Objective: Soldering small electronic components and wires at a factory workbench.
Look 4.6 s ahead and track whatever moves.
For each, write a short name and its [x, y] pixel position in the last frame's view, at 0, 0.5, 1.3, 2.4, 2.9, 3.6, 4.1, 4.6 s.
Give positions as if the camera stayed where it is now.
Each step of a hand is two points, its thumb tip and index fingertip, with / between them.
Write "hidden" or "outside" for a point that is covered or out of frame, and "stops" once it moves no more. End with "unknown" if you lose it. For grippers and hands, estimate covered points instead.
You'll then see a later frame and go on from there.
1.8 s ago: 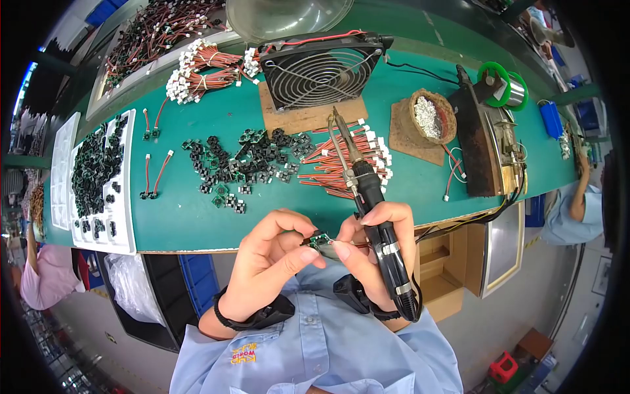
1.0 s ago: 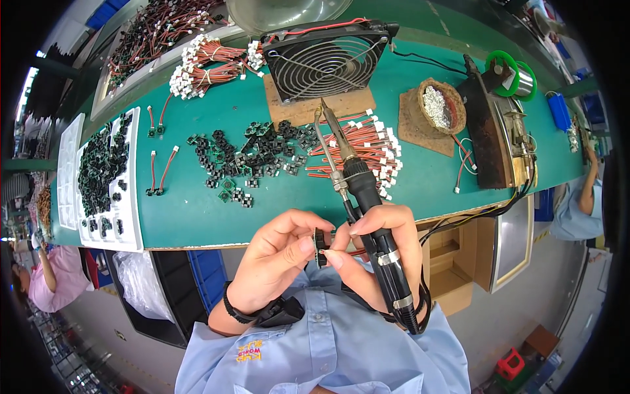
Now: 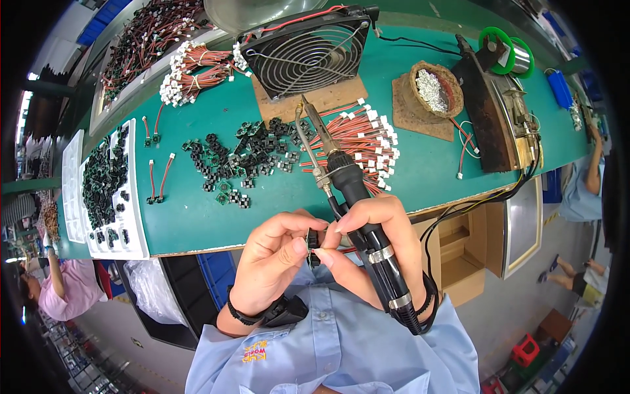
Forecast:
black soldering iron with solder feed tube: [356, 197] [355, 197] [415, 222] [370, 267] [370, 270] [441, 230] [392, 271] [374, 276]
small green circuit board: [312, 247] [312, 248] [298, 222] [293, 212] [290, 213] [286, 221] [291, 227] [291, 223]
red-black wire with white connector: [345, 250] [345, 249] [328, 197] [316, 190] [312, 191] [314, 197] [319, 204] [319, 200]
left hand: [299, 246]/[319, 224] [304, 245]/[311, 228] [290, 223]/[283, 214] [292, 216]/[280, 209] [289, 216]/[278, 209] [276, 221]/[269, 213] [289, 230]/[278, 221] [290, 228]/[278, 218]
right hand: [324, 256]/[343, 227] [327, 253]/[344, 224] [370, 277]/[412, 224] [366, 294]/[370, 273] [366, 298]/[369, 279] [422, 251]/[447, 218] [393, 300]/[418, 265] [366, 314]/[378, 286]

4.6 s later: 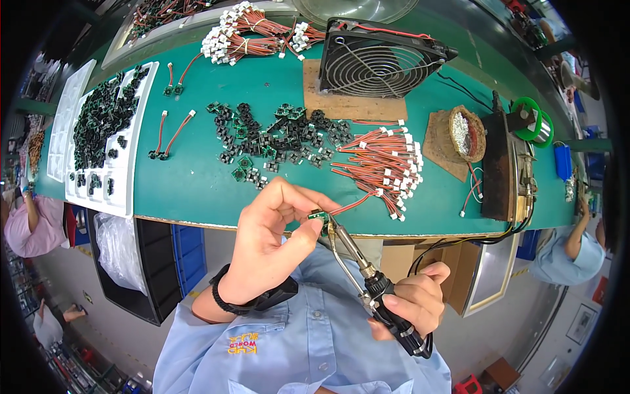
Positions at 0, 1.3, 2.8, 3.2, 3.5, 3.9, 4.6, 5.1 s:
black soldering iron with solder feed tube: [379, 287] [390, 288] [431, 206] [410, 219] [431, 207] [469, 195] [476, 198] [459, 179]
small green circuit board: [320, 220] [319, 221] [342, 247] [344, 246] [340, 206] [334, 150] [305, 24] [371, 188]
red-black wire with white connector: [354, 204] [354, 203] [355, 251] [351, 266] [349, 224] [346, 165] [375, 170] [397, 173]
red-black wire with white connector: hidden hidden [376, 227] [374, 234] [389, 235] [434, 211] [446, 215] [422, 218]
left hand: [316, 224]/[310, 211] [314, 225]/[305, 213] [336, 232]/[337, 226] [357, 236]/[354, 237] [360, 237]/[368, 232] [325, 148]/[325, 140] [268, 34]/[289, 20] [356, 189]/[362, 160]
right hand: [362, 321]/[384, 296] [376, 319]/[401, 290] [372, 228]/[407, 231] [371, 242]/[387, 252] [382, 235]/[415, 232] [418, 214]/[453, 211] [435, 217]/[467, 211] [409, 220]/[454, 200]

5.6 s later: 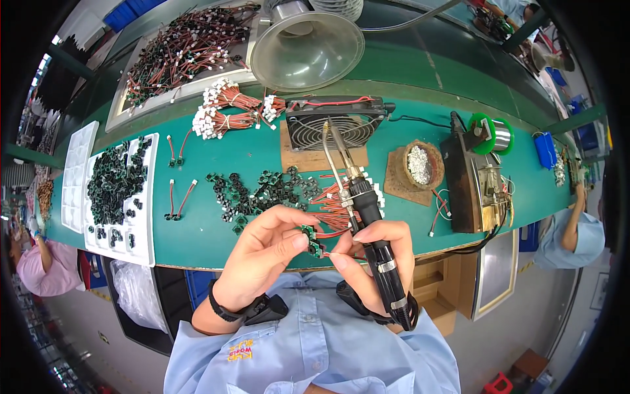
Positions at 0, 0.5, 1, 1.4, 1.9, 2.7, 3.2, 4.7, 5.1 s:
black soldering iron with solder feed tube: [369, 215] [359, 213] [354, 215] [351, 214] [350, 212] [348, 211] [345, 211] [344, 216] [350, 212]
small green circuit board: [312, 241] [309, 242] [307, 243] [306, 243] [307, 244] [307, 247] [303, 248] [307, 254] [305, 253]
red-black wire with white connector: [333, 233] [324, 237] [319, 239] [318, 240] [318, 242] [317, 245] [313, 245] [315, 252] [323, 247]
red-black wire with white connector: [348, 256] [337, 259] [333, 261] [333, 261] [335, 261] [334, 262] [331, 263] [333, 267] [336, 263]
left hand: [305, 240]/[310, 219] [296, 236]/[312, 220] [296, 237]/[307, 222] [293, 238]/[306, 221] [293, 239]/[307, 224] [293, 241]/[307, 228] [289, 243]/[300, 229] [297, 251]/[304, 232] [296, 252]/[305, 239]
right hand: [334, 259]/[361, 234] [324, 260]/[351, 239] [320, 263]/[345, 240] [321, 262]/[343, 238] [321, 262]/[343, 237] [321, 264]/[343, 235] [317, 265]/[339, 236] [318, 269]/[342, 242] [326, 270]/[348, 241]

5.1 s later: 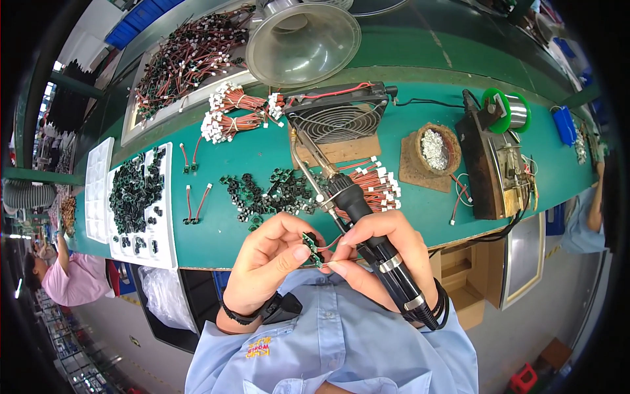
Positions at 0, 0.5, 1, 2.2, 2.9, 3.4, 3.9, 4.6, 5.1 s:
black soldering iron with solder feed tube: [355, 207] [417, 216] [374, 274] [377, 272] [376, 272] [377, 278] [455, 236] [367, 218] [396, 208]
small green circuit board: [312, 250] [297, 218] [294, 211] [303, 211] [303, 212] [300, 212] [286, 219] [187, 215] [187, 215]
red-black wire with white connector: [331, 243] [302, 196] [291, 191] [297, 191] [298, 191] [298, 191] [298, 198] [182, 201] [182, 201]
red-black wire with white connector: [343, 260] [339, 215] [329, 198] [337, 201] [337, 201] [337, 202] [341, 215] [196, 193] [196, 193]
left hand: [303, 250]/[312, 236] [294, 216]/[296, 214] [292, 215]/[285, 214] [298, 217]/[291, 213] [297, 219]/[294, 211] [293, 217]/[292, 214] [279, 219]/[288, 212] [183, 230]/[178, 225] [301, 249]/[299, 240]
right hand: [334, 267]/[353, 237] [372, 260]/[405, 226] [368, 301]/[375, 282] [372, 300]/[379, 279] [370, 300]/[379, 280] [371, 305]/[380, 285] [442, 232]/[460, 218] [368, 237]/[359, 228] [362, 233]/[377, 233]

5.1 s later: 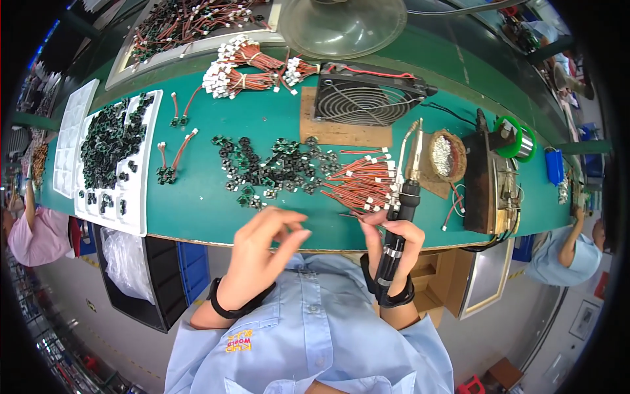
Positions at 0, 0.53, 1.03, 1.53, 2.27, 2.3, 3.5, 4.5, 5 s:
black soldering iron with solder feed tube: [405, 205] [384, 220] [396, 212] [419, 207] [396, 201] [397, 201] [393, 200] stops
red-black wire with white connector: [358, 217] [353, 243] [367, 229] [389, 235] [366, 248] [366, 248] [369, 248] stops
small green circuit board: [246, 196] [246, 196] [245, 193] [276, 203] [345, 242] [345, 242] [351, 243] [354, 244] [356, 246]
left hand: [297, 231]/[296, 221] [337, 245]/[341, 237] [243, 200]/[239, 191] [273, 215]/[267, 195] [327, 236]/[339, 224] [327, 236]/[338, 223] [333, 238]/[343, 225] [332, 241]/[343, 228] [333, 243]/[338, 230]
right hand: [363, 224]/[384, 227] [350, 245]/[368, 243] [367, 230]/[384, 231] [374, 236]/[410, 222] [344, 250]/[384, 236] [344, 249]/[384, 235] [343, 254]/[384, 231] [347, 252]/[384, 228] [350, 253]/[387, 228]

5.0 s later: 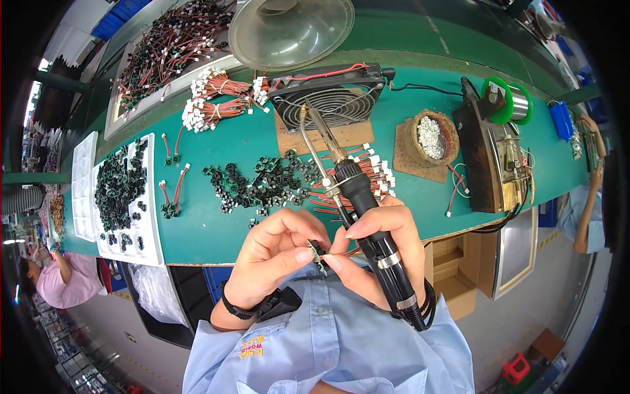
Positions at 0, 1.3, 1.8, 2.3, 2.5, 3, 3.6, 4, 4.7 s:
black soldering iron with solder feed tube: [360, 198] [366, 272] [368, 274] [369, 272] [370, 271] [369, 275] [435, 235] [375, 280] [369, 277]
red-black wire with white connector: [348, 253] [316, 191] [317, 193] [319, 194] [318, 194] [320, 195] [325, 212] [319, 194] [318, 190]
small green circuit board: [318, 257] [294, 214] [295, 215] [297, 217] [298, 216] [297, 216] [297, 226] [299, 218] [298, 216]
left hand: [307, 254]/[312, 240] [292, 217]/[281, 211] unknown
right hand: [330, 261]/[354, 233] [360, 301]/[367, 282] [362, 299]/[369, 284] [363, 299]/[371, 282] [363, 300]/[372, 280] [364, 304]/[375, 285] [414, 261]/[442, 236] [365, 310]/[382, 289] [360, 311]/[378, 285]

